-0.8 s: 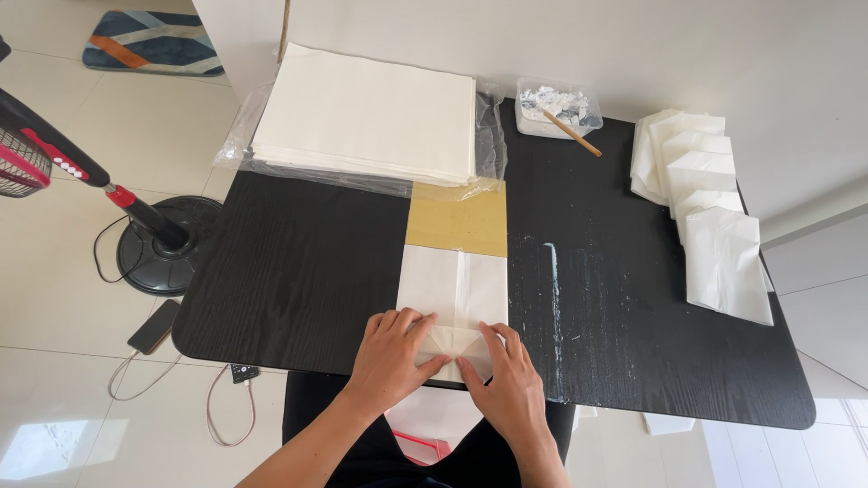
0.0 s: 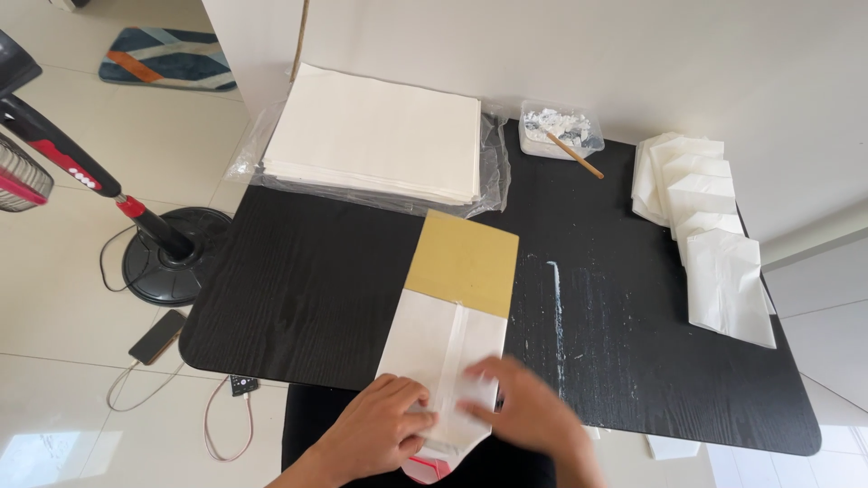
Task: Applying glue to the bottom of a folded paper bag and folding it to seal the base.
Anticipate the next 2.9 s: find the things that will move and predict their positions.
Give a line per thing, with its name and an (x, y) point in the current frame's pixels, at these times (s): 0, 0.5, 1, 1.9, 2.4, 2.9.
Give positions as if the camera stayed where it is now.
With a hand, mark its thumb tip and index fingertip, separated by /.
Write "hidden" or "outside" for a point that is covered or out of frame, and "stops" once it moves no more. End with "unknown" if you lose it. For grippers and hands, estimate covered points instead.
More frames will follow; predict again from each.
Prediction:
white folded paper bag: (442, 369) (444, 380) (452, 416) (416, 440) (430, 366) (415, 375)
yellow cardboard template: (464, 264) (468, 276) (457, 323) (458, 356) (531, 365) (517, 366)
left hand: (424, 431)/(430, 424) (428, 466)/(445, 418) (439, 457)/(437, 400) (405, 412)/(409, 423) (429, 375)/(425, 375) (417, 392)/(398, 420)
right hand: (460, 400)/(464, 372) (474, 260)/(505, 236) (471, 390)/(465, 359) (481, 316)/(512, 305) (614, 350)/(614, 391) (594, 338)/(588, 367)

